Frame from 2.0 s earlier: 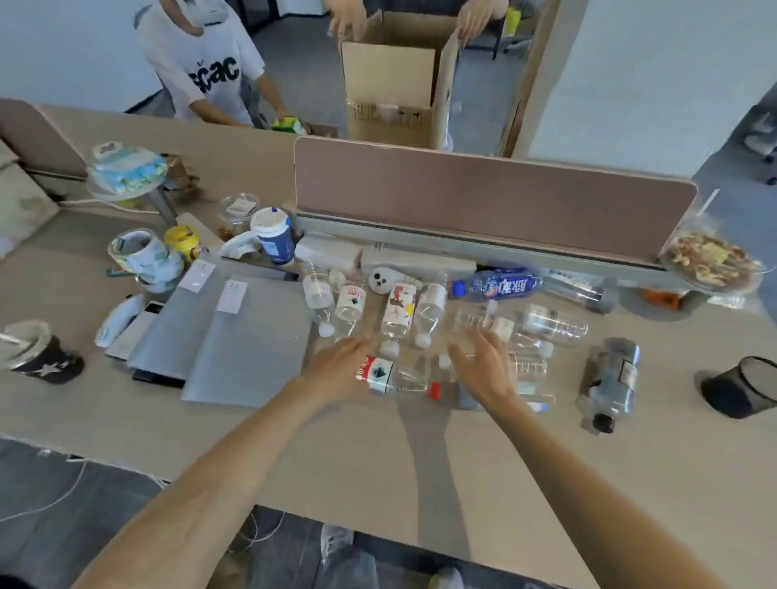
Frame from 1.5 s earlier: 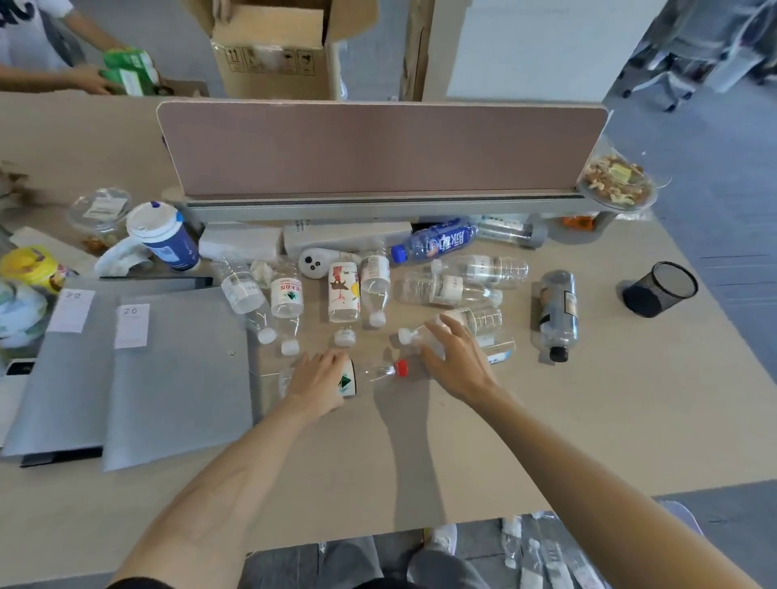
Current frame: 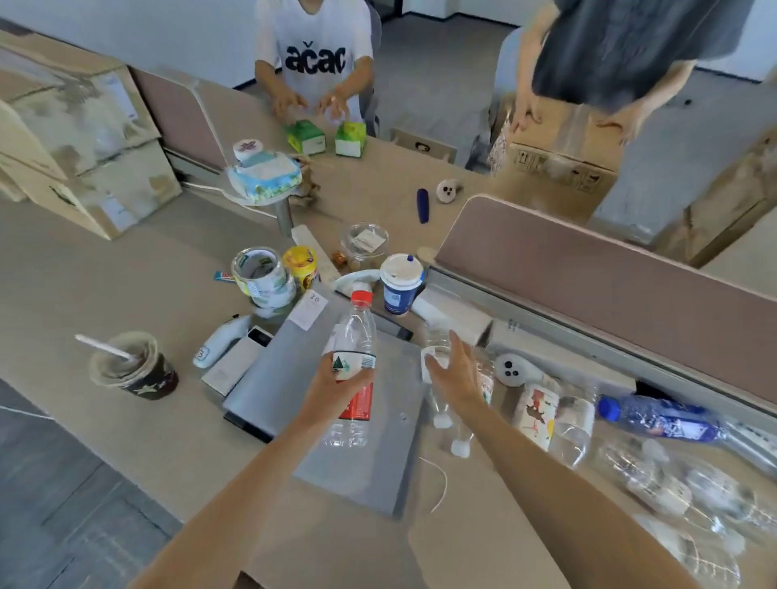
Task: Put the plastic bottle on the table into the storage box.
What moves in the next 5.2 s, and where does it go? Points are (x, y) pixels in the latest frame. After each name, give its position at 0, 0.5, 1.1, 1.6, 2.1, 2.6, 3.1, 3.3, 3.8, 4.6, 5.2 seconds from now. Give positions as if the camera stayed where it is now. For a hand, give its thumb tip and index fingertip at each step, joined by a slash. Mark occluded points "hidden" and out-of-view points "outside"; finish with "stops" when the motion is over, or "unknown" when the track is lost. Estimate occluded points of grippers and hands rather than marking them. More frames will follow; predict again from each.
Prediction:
red-capped bottle with red and white label: (352, 372) (341, 362) (498, 411) outside outside outside outside outside outside outside outside
clear white-capped bottle with white label: (436, 370) (422, 372) (577, 469) outside outside outside outside outside outside stops
left hand: (378, 375)/(355, 359) (359, 358)/(341, 346) (545, 438)/(523, 409) outside unknown
right hand: (430, 357)/(451, 333) (405, 368)/(431, 331) (584, 444)/(638, 419) outside unknown

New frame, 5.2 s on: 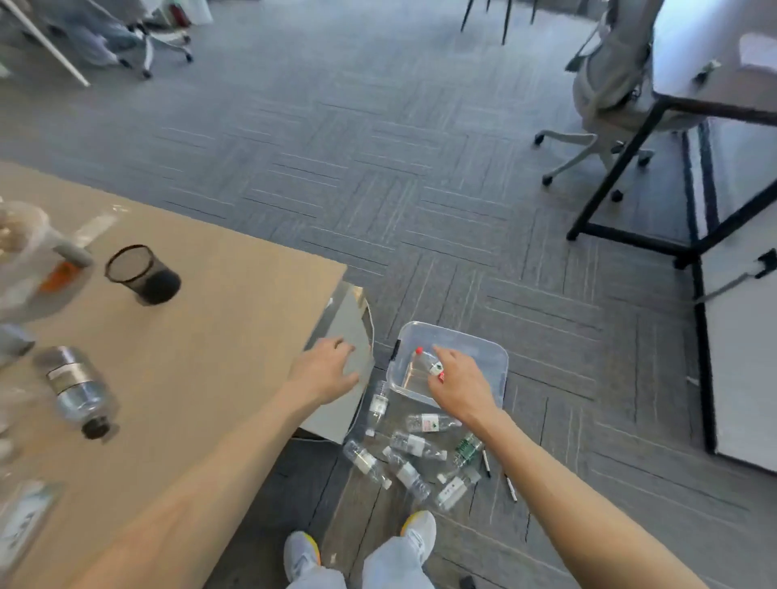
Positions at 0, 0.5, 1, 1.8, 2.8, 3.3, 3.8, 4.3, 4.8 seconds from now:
white-capped bottle with red lettering and green logo: outside outside outside outside outside outside outside (59, 496) (327, 394)
bottle with white cartoon label: outside outside outside outside outside outside outside (206, 423) (435, 413)
left hand: (356, 368)/(352, 342) (42, 502)/(42, 465) outside outside outside outside outside (64, 483)/(78, 456) (344, 386)/(334, 376)
right hand: (432, 372)/(435, 348) (115, 447)/(120, 403) outside outside outside outside outside (123, 490)/(143, 415) (419, 426)/(425, 403)

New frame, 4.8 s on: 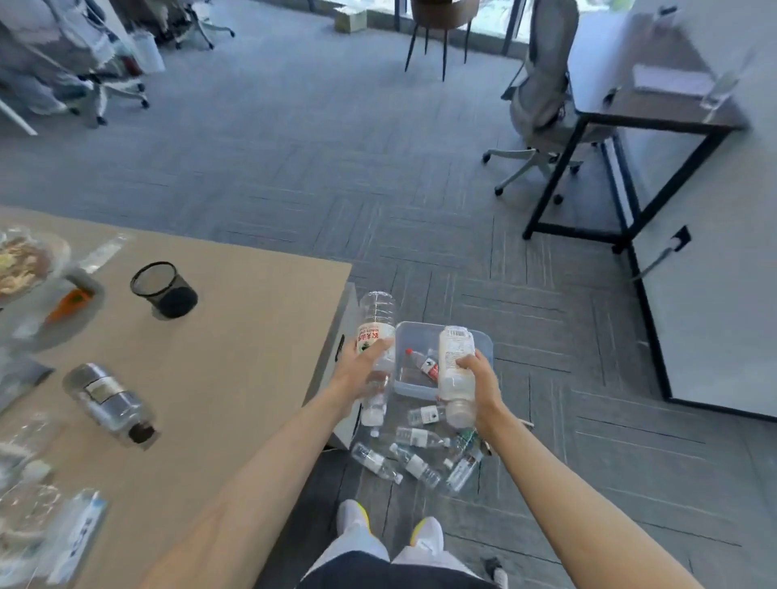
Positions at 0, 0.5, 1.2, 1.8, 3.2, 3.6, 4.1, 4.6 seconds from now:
white-capped bottle with red lettering and green logo: (375, 352) (398, 310) (416, 342) (449, 342) hidden hidden hidden hidden
bottle with white cartoon label: (456, 370) (473, 363) (447, 371) stops
left hand: (392, 338)/(375, 340) (413, 305)/(392, 313) (424, 342)/(410, 346) (457, 351)/(433, 344) (301, 369)/(292, 353) (95, 550)/(95, 524) outside outside
right hand: (455, 365)/(453, 353) (468, 335)/(472, 340) (477, 357)/(481, 357) (480, 370)/(489, 365) (349, 331)/(343, 302) (143, 505)/(129, 464) outside (84, 572)/(45, 566)

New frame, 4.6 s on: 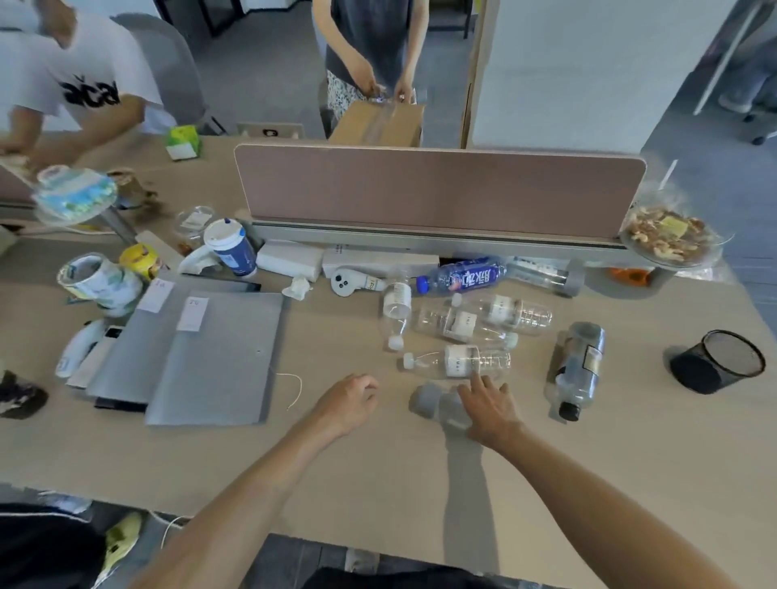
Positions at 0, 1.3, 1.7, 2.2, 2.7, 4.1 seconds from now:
clear cylindrical bottle with wide grey cap: (459, 404) (591, 426) (745, 583) outside outside outside
clear ribbed bottle with white label: (459, 361) (485, 384) (653, 482) outside outside outside
left hand: (372, 393)/(376, 387) (490, 399)/(479, 373) (690, 519)/(645, 470) outside outside outside
right hand: (467, 423)/(463, 390) (568, 410)/(583, 411) (725, 546)/(727, 543) outside outside outside

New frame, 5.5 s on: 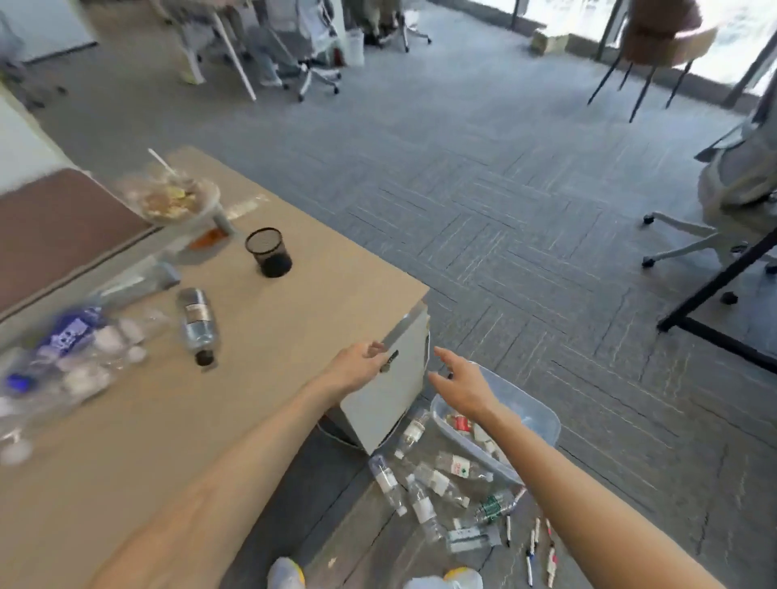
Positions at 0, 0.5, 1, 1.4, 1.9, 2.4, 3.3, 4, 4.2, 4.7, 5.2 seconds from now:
clear bottle with white cap and pale label: (17, 421) (17, 421) (17, 421) (17, 421) (20, 424) outside outside (359, 398) (424, 416) (463, 396) (445, 375)
clear bottle with white cap and cream label: (87, 380) (87, 380) (87, 380) (87, 380) (87, 380) (79, 383) (63, 374) (439, 429) (517, 477) (561, 494) (521, 419)
left hand: (386, 356)/(385, 350) (81, 440)/(97, 432) outside outside (7, 407)/outside outside outside (366, 409)/(356, 392) (443, 425)/(426, 409) (485, 392)/(463, 383) (463, 368)/(446, 365)
right hand: (430, 376)/(435, 349) (146, 412)/(158, 379) outside/(8, 433) (42, 415)/(45, 388) (71, 374)/(73, 365) (46, 385)/(49, 370) outside/(28, 371) (407, 425)/(424, 421) (499, 464)/(509, 462) (550, 465)/(554, 472) (517, 399)/(520, 417)

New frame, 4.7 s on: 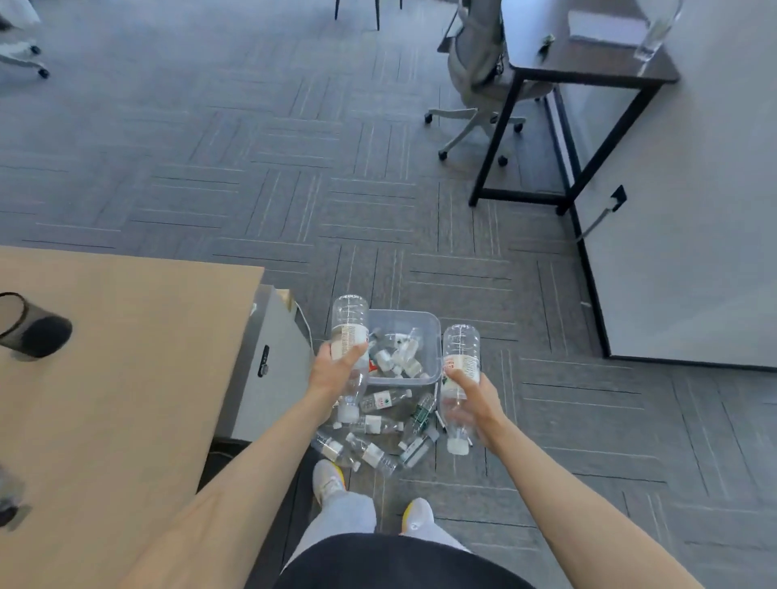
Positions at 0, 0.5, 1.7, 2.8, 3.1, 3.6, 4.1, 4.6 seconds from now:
clear bottle with white cap and pale label: (350, 353) (328, 335) (396, 326) hidden hidden hidden hidden hidden
clear bottle with white cap and cream label: (460, 383) (408, 339) (418, 320) hidden hidden hidden hidden hidden
left hand: (364, 341)/(343, 343) (340, 326)/(324, 331) (407, 332)/(377, 315) (336, 331)/(328, 323) (295, 349)/(296, 347) (92, 538)/(100, 526) outside outside
right hand: (442, 368)/(448, 370) (398, 325)/(407, 338) (444, 352)/(445, 354) (386, 321)/(393, 306) (358, 334)/(363, 310) (138, 476)/(132, 441) outside outside

